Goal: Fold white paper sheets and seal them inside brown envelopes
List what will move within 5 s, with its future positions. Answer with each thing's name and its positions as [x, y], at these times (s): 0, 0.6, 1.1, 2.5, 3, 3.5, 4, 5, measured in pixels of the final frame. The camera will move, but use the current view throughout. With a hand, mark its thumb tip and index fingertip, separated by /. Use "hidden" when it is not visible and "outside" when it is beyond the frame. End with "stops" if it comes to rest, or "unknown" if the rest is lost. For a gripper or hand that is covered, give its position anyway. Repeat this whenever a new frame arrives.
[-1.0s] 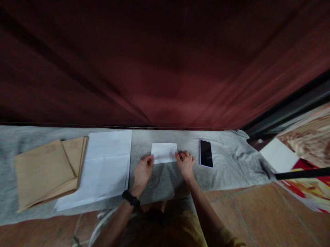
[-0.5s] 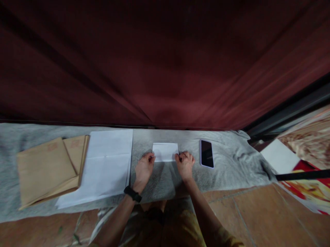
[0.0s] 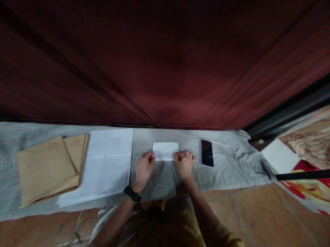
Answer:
left hand: [153, 158]/[153, 155] [153, 157]/[153, 154] [155, 161]/[157, 156] [167, 173]/[162, 159] [165, 163]/[162, 152] [161, 156]/[154, 145] [157, 157]/[154, 146] [164, 160]/[169, 154]
right hand: [177, 154]/[178, 157] [177, 154]/[179, 156] [177, 153]/[180, 156] [169, 163]/[170, 152] [172, 161]/[175, 151] [172, 161]/[175, 150] [162, 159]/[162, 150] [177, 159]/[177, 151]

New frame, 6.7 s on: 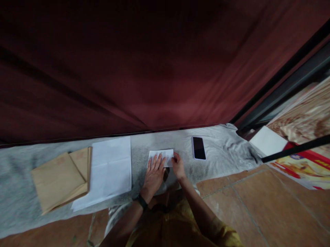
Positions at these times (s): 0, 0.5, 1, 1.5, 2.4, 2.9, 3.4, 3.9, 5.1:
left hand: [163, 169]/[166, 159] [164, 172]/[164, 161] [156, 167]/[152, 157] [160, 165]/[155, 155] [157, 175]/[154, 163] [159, 181]/[154, 169] [164, 173]/[161, 161] [160, 173]/[160, 162] [161, 164]/[158, 154]
right hand: [172, 159]/[171, 153] [169, 158]/[168, 152] [163, 164]/[164, 155] [170, 162]/[171, 153] [165, 166]/[167, 155] [165, 166]/[167, 155] [171, 166]/[171, 156] [162, 165]/[160, 158] [168, 160]/[168, 152]

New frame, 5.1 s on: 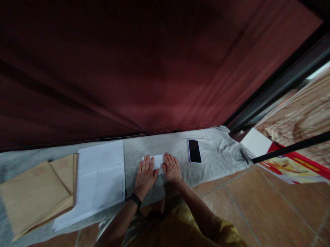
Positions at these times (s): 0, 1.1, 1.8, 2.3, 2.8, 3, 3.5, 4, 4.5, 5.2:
folded white paper: [156, 164] [158, 154] [160, 171] [158, 172] [159, 171] [160, 172] [152, 159] [155, 162] [158, 172] [158, 172]
left hand: [157, 169]/[153, 159] [147, 160]/[151, 157] [151, 182]/[157, 172] [153, 183]/[156, 171] [156, 182]/[158, 168] [152, 182]/[152, 169] [152, 174]/[153, 166] [154, 179]/[158, 174] [155, 177]/[155, 167] [154, 174]/[153, 164]
right hand: [164, 165]/[164, 156] [169, 153]/[165, 152] [167, 174]/[161, 170] [163, 174]/[162, 163] [167, 174]/[167, 163] [169, 174]/[171, 163] [177, 166]/[177, 159] [163, 174]/[159, 160] [162, 183]/[158, 171] [162, 173]/[163, 163]

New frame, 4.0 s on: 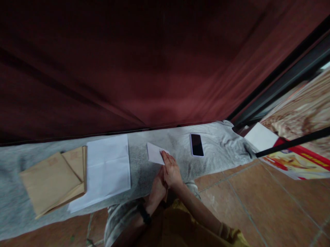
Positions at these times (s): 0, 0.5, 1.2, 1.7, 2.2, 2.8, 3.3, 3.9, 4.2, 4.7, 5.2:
folded white paper: [158, 154] [161, 164] stops
left hand: [157, 170]/[161, 166] [158, 168]/[158, 159] [157, 166]/[156, 157] [155, 160]/[155, 156] [164, 169]/[166, 158] [160, 176]/[159, 164] [161, 174]/[160, 163] [159, 171]/[154, 161] [157, 173]/[154, 162] [164, 179]/[163, 168] [167, 187]/[164, 169]
right hand: [165, 165]/[161, 152] [165, 175]/[161, 163] [165, 165]/[166, 156] [173, 155]/[171, 155] [167, 158]/[164, 153] [165, 165]/[169, 155] [166, 166]/[169, 156] [168, 167]/[169, 157] [162, 171]/[162, 161] [166, 170]/[167, 159] [172, 169]/[174, 158]

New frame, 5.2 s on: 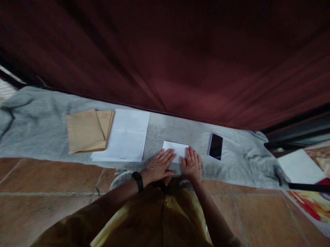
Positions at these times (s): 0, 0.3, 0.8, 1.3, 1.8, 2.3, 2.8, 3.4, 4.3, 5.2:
folded white paper: [175, 152] [175, 152] [173, 152] [173, 140] [171, 143] [172, 147] stops
left hand: [174, 174]/[176, 156] [172, 169]/[175, 156] [168, 145]/[172, 143] [167, 146]/[164, 147] [167, 147]/[164, 147] [164, 147]/[162, 148] [161, 149]/[160, 149] [174, 157]/[173, 145] [168, 160]/[176, 152] [165, 160]/[175, 154]
right hand: [183, 159]/[187, 149] [185, 156]/[186, 146] [182, 156]/[182, 147] [191, 152]/[192, 146] [182, 149]/[180, 145] [182, 150]/[182, 141] [179, 155]/[183, 146] [180, 156]/[184, 147] [177, 162]/[175, 151] [181, 168]/[182, 156]

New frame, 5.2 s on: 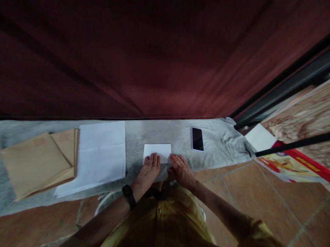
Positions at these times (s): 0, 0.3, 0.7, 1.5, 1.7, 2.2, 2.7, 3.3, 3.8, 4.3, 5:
folded white paper: [157, 154] [158, 152] [157, 152] [158, 152] [162, 147] [161, 149] [159, 154] stops
left hand: [152, 167]/[161, 157] [152, 165]/[159, 158] [142, 165]/[150, 157] [141, 161]/[150, 154] [147, 150]/[143, 139] [155, 157]/[154, 154] unknown
right hand: [170, 170]/[169, 158] [165, 166]/[160, 155] [167, 164]/[165, 155] [168, 161]/[162, 153] [166, 153]/[161, 149] [169, 153]/[167, 151] [165, 161]/[161, 153] [160, 161]/[158, 151] [160, 161]/[157, 151] [161, 161]/[163, 150] [168, 161]/[172, 150]

